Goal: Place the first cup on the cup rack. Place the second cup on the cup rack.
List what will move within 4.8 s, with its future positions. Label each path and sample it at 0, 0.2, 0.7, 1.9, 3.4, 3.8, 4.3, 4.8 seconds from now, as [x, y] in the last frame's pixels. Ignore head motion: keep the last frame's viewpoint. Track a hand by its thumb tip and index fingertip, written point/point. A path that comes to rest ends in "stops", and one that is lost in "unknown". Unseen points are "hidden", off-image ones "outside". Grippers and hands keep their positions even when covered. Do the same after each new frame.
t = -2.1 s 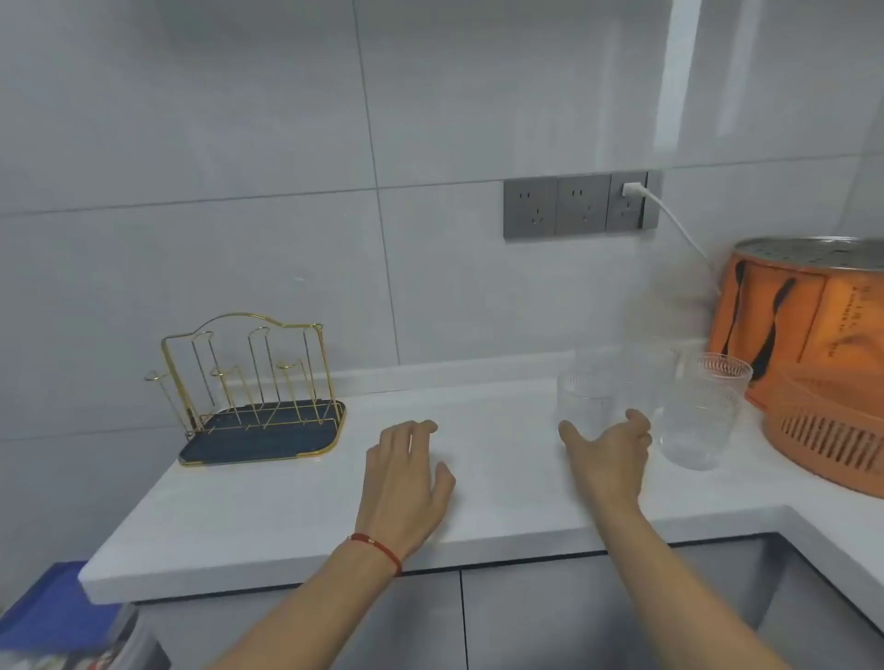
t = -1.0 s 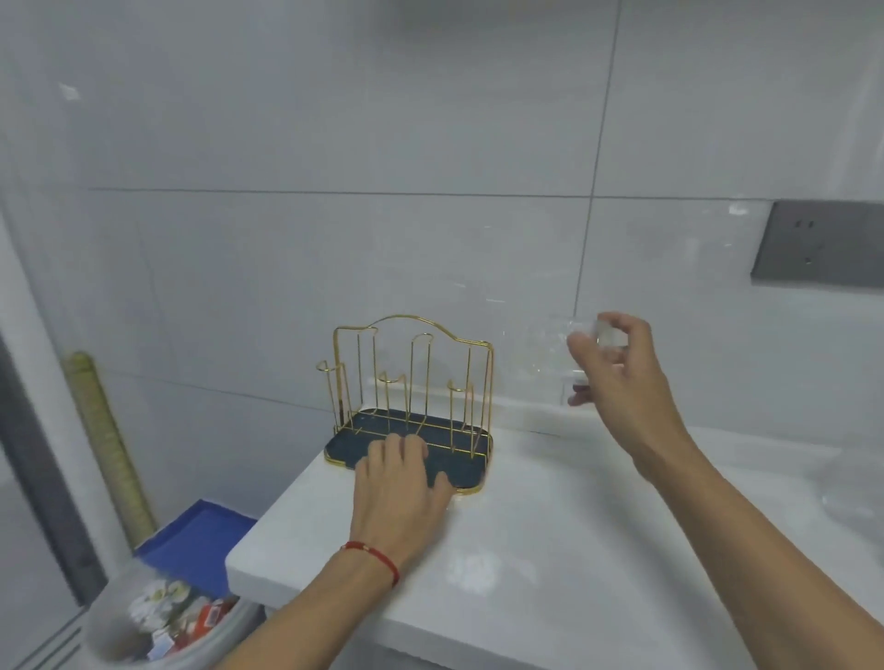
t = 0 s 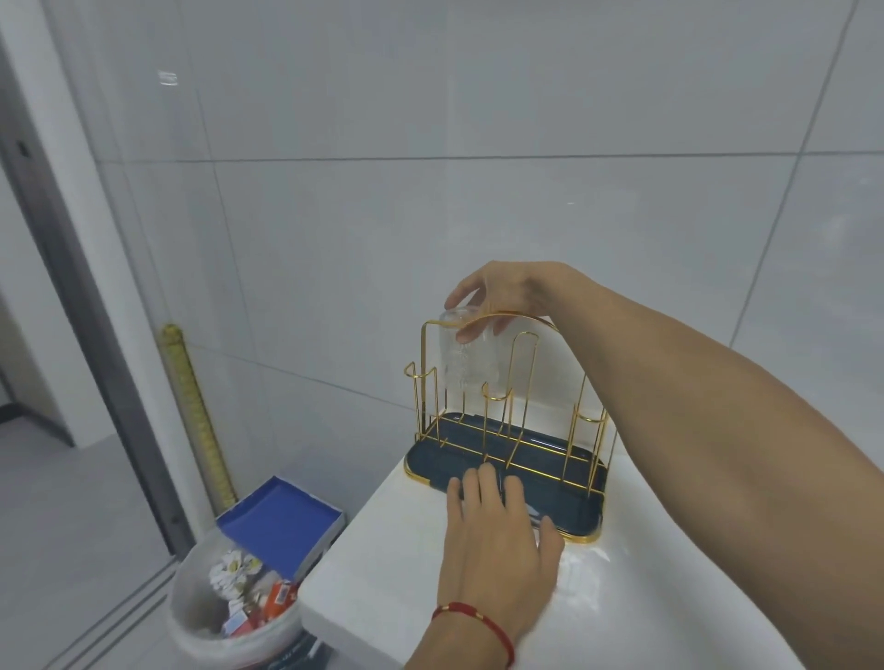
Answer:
clear glass cup: outside outside outside outside [613, 265] [521, 335] [523, 365] [531, 372]
left hand: [546, 515]/[515, 496] [544, 517]/[514, 500] [550, 530]/[529, 516] outside [569, 546]/[557, 527] [572, 545]/[554, 526] [557, 548]/[552, 520] [553, 559]/[556, 533]
right hand: [458, 338]/[452, 316] [460, 334]/[451, 318] [686, 405]/[655, 395] outside [616, 257]/[653, 208] [509, 304]/[520, 287] [525, 331]/[519, 317] outside/[857, 530]

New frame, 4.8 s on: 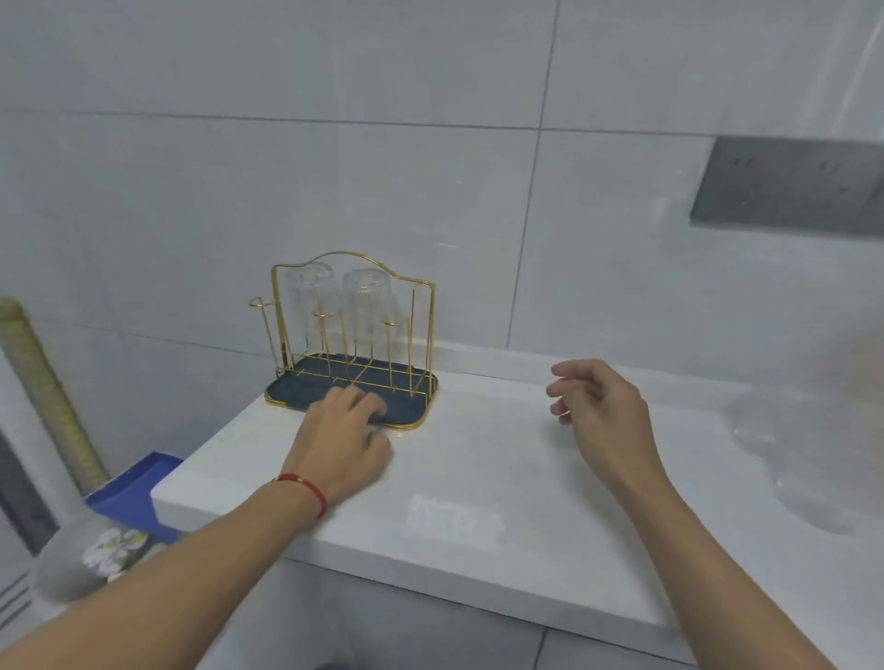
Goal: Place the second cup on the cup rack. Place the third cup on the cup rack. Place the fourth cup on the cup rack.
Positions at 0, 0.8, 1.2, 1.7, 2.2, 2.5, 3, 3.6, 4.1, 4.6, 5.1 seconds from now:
clear glass cup: [818, 477] [847, 456] [684, 448] [538, 410] [397, 257] [285, 265] [273, 327] [277, 334] stops
left hand: [374, 436]/[380, 421] [663, 485]/[660, 457] [706, 478]/[658, 400] [533, 409]/[499, 358] [353, 432]/[351, 416] [354, 433]/[354, 414] [355, 435]/[355, 414] [352, 438]/[360, 416] [575, 447]/[588, 418] [708, 516]/[715, 471] [716, 514]/[721, 468]
right hand: [577, 394]/[554, 378] [789, 468]/[881, 487] [659, 478]/[713, 414] [574, 407]/[559, 392] [393, 247]/[437, 211] [259, 250]/[292, 205] [242, 312]/[270, 277] [301, 329]/[296, 307] [691, 452]/[690, 420] outside outside

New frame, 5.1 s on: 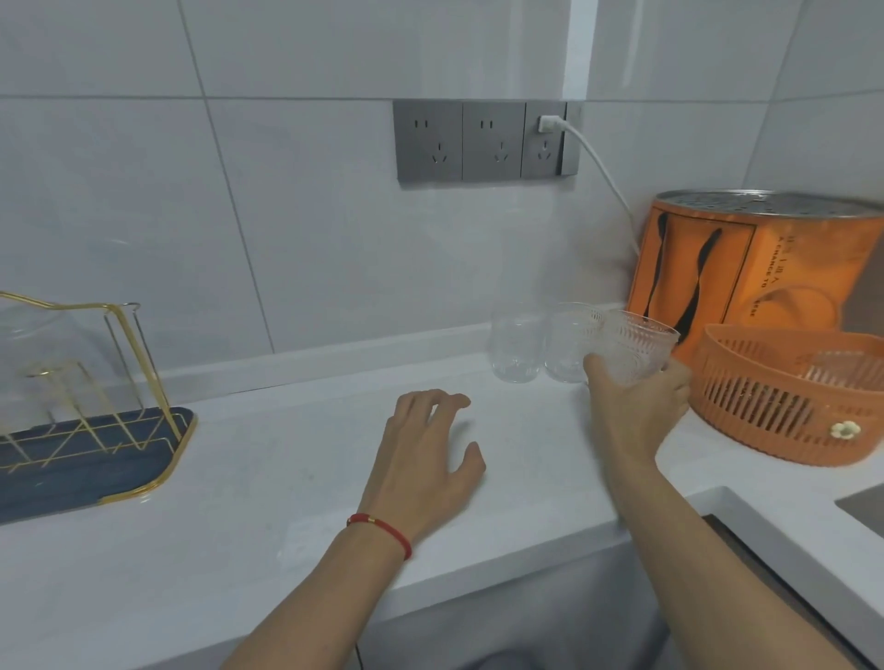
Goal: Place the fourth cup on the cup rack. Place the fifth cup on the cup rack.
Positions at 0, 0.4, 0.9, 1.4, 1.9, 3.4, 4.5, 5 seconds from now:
clear glass cup: [633, 351] [419, 403] [271, 382] [144, 243] [141, 330] [146, 346] stops
clear glass cup: [572, 343] [572, 343] [572, 343] hidden hidden [574, 340] [559, 340] [267, 412]
left hand: [469, 447]/[467, 404] [438, 396]/[393, 344] [172, 427]/[181, 425] [151, 491]/[136, 486] [154, 488]/[129, 482] [463, 428]/[439, 388] [459, 408]/[440, 378] [233, 415]/[233, 393]
right hand: [588, 356]/[653, 360] [409, 454]/[428, 357] [300, 354]/[316, 336] [123, 228]/[157, 183] [122, 323]/[158, 280] [553, 368]/[619, 349] [538, 356]/[579, 342] [266, 398]/[271, 366]

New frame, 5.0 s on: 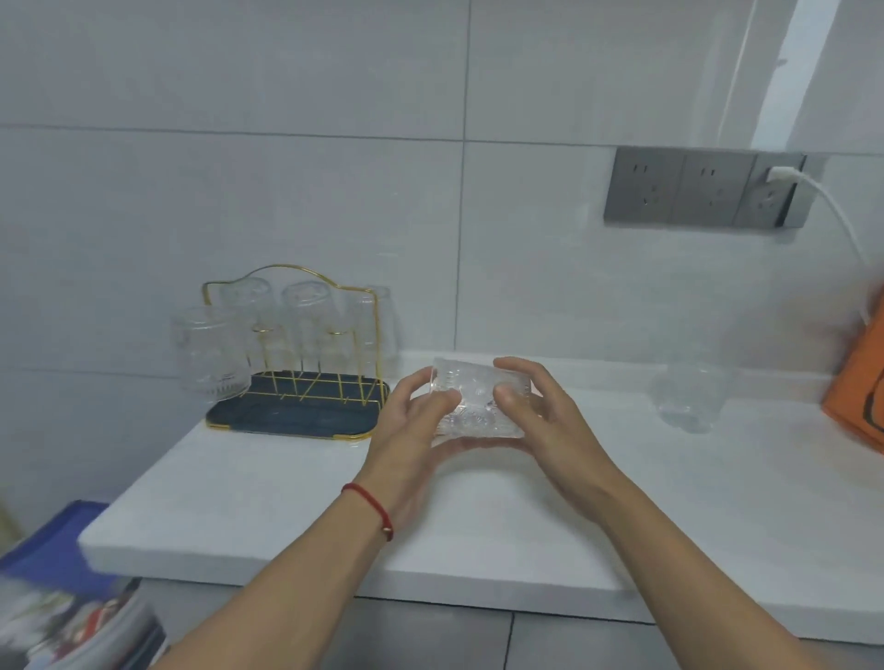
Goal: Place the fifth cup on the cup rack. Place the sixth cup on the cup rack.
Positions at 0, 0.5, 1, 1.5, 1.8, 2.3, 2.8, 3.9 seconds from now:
clear glass cup: [479, 399] [301, 287] [276, 341] [274, 360] stops
clear glass cup: [689, 395] [689, 395] [689, 395] [689, 395] [689, 395] [693, 385] [633, 379] [366, 311]
left hand: [462, 395]/[450, 377] [339, 456]/[338, 435] [335, 460]/[328, 438] [324, 461]/[324, 451] [424, 461]/[433, 441] [584, 460]/[591, 442] [606, 443]/[584, 390] [372, 457]/[360, 422]
right hand: [496, 387]/[493, 362] [293, 284]/[314, 222] [249, 333]/[262, 284] [282, 309]/[289, 289] [518, 377]/[513, 363] [668, 400]/[731, 391] [619, 404]/[658, 363] [341, 288]/[357, 251]

